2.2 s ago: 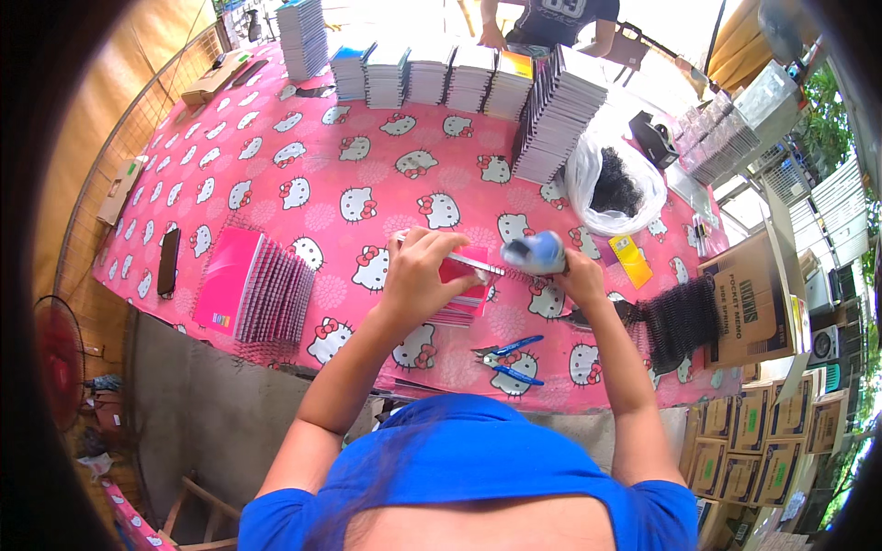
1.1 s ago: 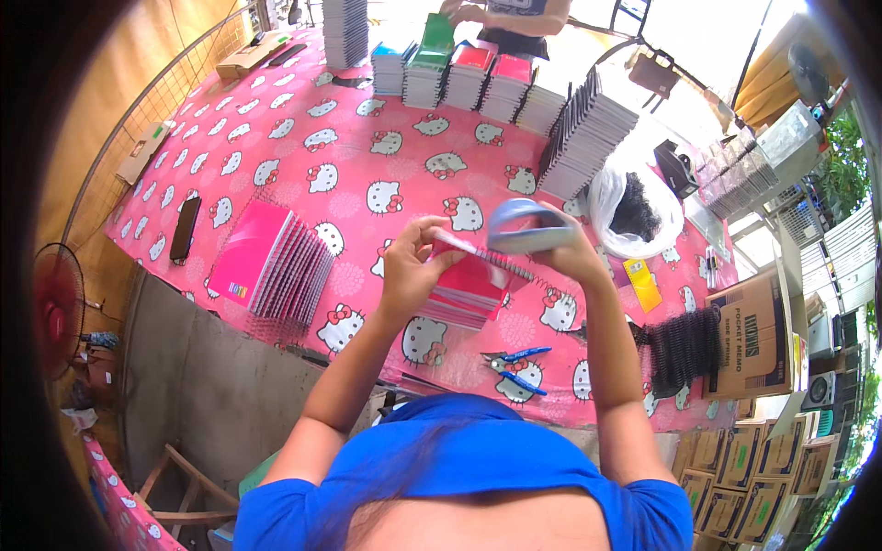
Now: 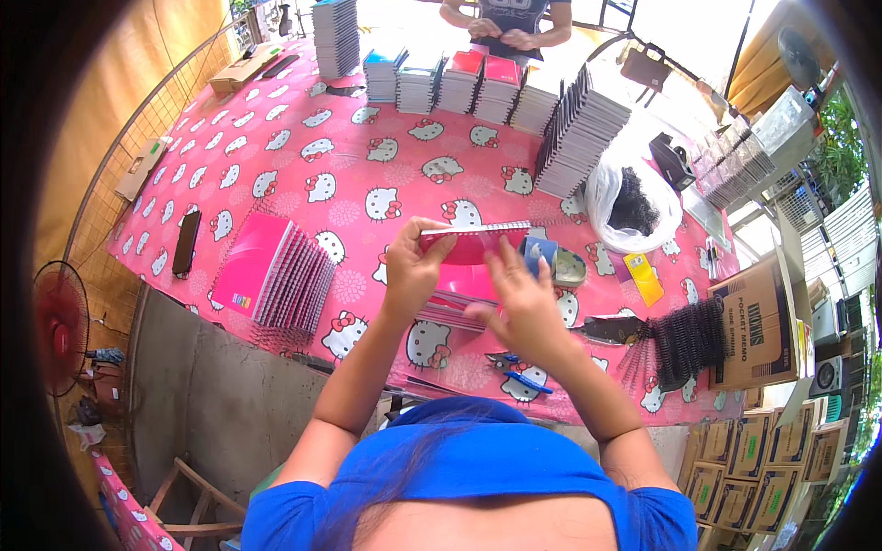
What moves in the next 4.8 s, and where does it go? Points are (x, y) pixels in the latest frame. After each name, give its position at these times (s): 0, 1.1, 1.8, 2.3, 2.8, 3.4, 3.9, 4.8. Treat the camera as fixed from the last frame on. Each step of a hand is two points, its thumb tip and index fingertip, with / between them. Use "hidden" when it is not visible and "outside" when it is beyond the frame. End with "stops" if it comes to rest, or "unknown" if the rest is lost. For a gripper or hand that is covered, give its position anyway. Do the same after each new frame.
blue-handled cutting pliers: (517, 371) (517, 371) (517, 371) (508, 364) (513, 324) (479, 338) (509, 372) (509, 372)
pink notebook: (473, 244) (463, 262) (456, 258) (494, 261) (482, 273) (470, 273) (231, 284) (250, 265)
black spiral coil: (477, 229) (462, 251) (456, 253) (495, 242) (503, 280) (487, 274) (242, 278) (272, 272)
left hand: (451, 237)/(445, 227) (466, 267)/(455, 234) (452, 266)/(450, 240) (462, 256)/(454, 240) (477, 300)/(478, 293) (452, 296)/(455, 293) (258, 201)/(268, 173) (480, 240)/(480, 221)
right hand: (468, 309)/(497, 250) (474, 282)/(489, 261) (461, 280)/(475, 259) (508, 378)/(516, 344) (507, 340)/(523, 312) (491, 342)/(481, 337) (611, 308)/(619, 307) (660, 321)/(667, 312)

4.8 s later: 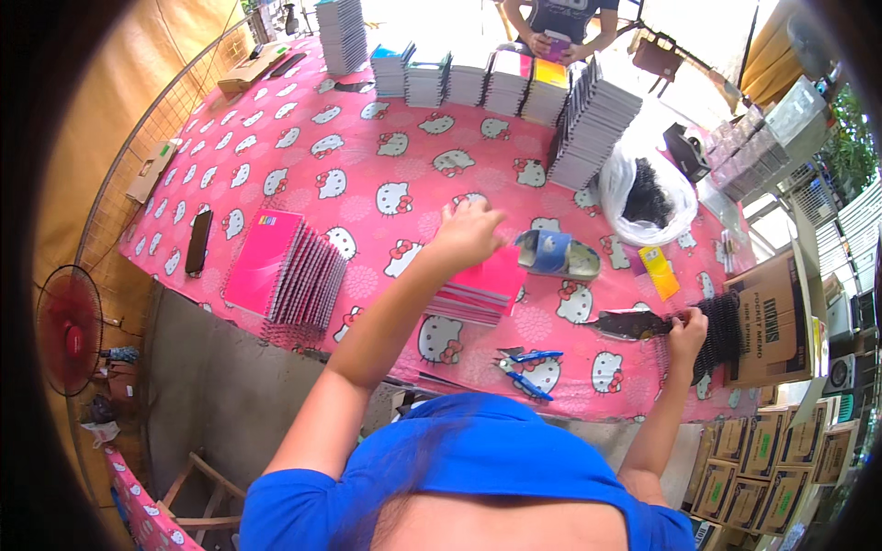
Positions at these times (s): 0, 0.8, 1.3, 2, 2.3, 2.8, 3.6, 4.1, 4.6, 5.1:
blue slide sandal: (557, 255) (557, 255) (557, 255) (557, 255) (557, 255) (557, 255) (562, 237) (552, 217) (548, 243) (550, 256)
blue-handled cutting pliers: (524, 368) (524, 368) (524, 368) (524, 368) (524, 368) (524, 368) (524, 368) (524, 368) (524, 368) (527, 335)
pink notebook: (488, 269) (481, 271) (492, 254) (492, 258) (490, 257) (496, 260) (498, 261) (491, 259) (493, 257) (468, 257)
black spiral coil: (670, 325) (550, 267) (542, 262) (531, 259) (528, 261) (526, 260) (553, 277) (521, 262) (499, 246) (492, 260)
left hand: (497, 234)/(496, 215) (496, 244)/(494, 235) (498, 255)/(496, 242) (496, 256)/(493, 241) (493, 258)/(491, 241) (506, 261)/(502, 250) (507, 268)/(497, 248) (464, 243)/(457, 220) (459, 246)/(461, 224) (475, 285)/(474, 277)
right hand: (678, 320)/(684, 311) (541, 271)/(544, 257) (534, 259)/(537, 245) (521, 260)/(526, 244) (517, 256)/(522, 249) (523, 256)/(528, 256) (578, 255)/(571, 231) (545, 241)/(536, 215) (579, 265)/(582, 237) (516, 346)/(531, 317)

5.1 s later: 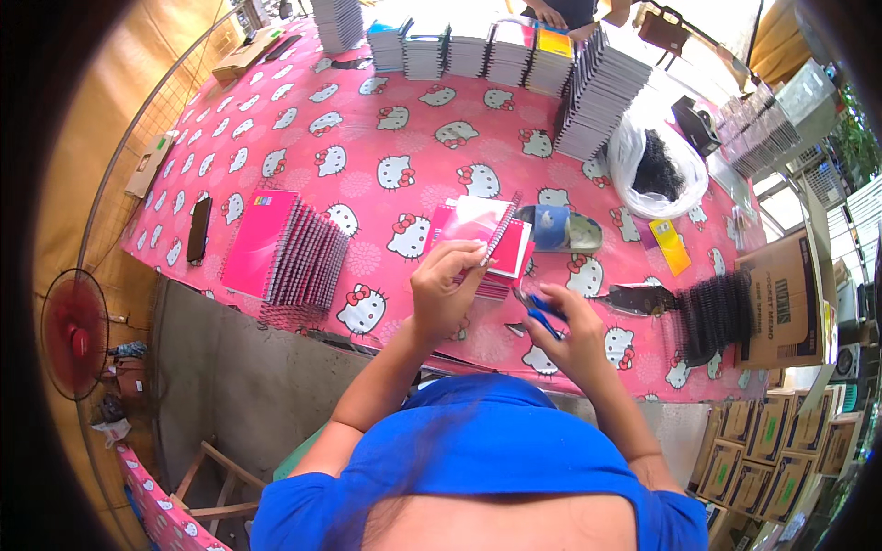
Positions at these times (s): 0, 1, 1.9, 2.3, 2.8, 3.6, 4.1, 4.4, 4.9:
blue slide sandal: (558, 230) (558, 230) (558, 230) (558, 230) (558, 230) (558, 230) (558, 230) (561, 228) (600, 211)
blue-handled cutting pliers: (537, 310) (542, 334) stops
pink notebook: (475, 229) (258, 230) stops
pink notebook: (509, 251) (509, 251) (497, 228) (512, 235) (500, 238) (494, 240) (495, 238) (506, 239) (506, 245)
black spiral coil: (500, 231) (234, 215) hidden hidden hidden hidden hidden hidden hidden
black spiral coil: hidden hidden hidden (664, 312) (546, 250) (536, 246) (530, 247) (563, 257) (559, 263)
left hand: (483, 258)/(482, 249) (222, 249)/(219, 243) (505, 231)/(510, 204) (514, 234)/(510, 228) (515, 245)/(515, 236) (504, 247)/(507, 237) (506, 248)/(506, 236) (514, 248)/(513, 226) (509, 247)/(505, 223)
right hand: (526, 322)/(542, 291) (533, 255)/(553, 247) (502, 253)/(514, 234) (652, 312)/(659, 300) (545, 257)/(542, 240) (528, 249)/(534, 235) (525, 242)/(531, 245) (579, 242)/(588, 226) (581, 241)/(579, 208)

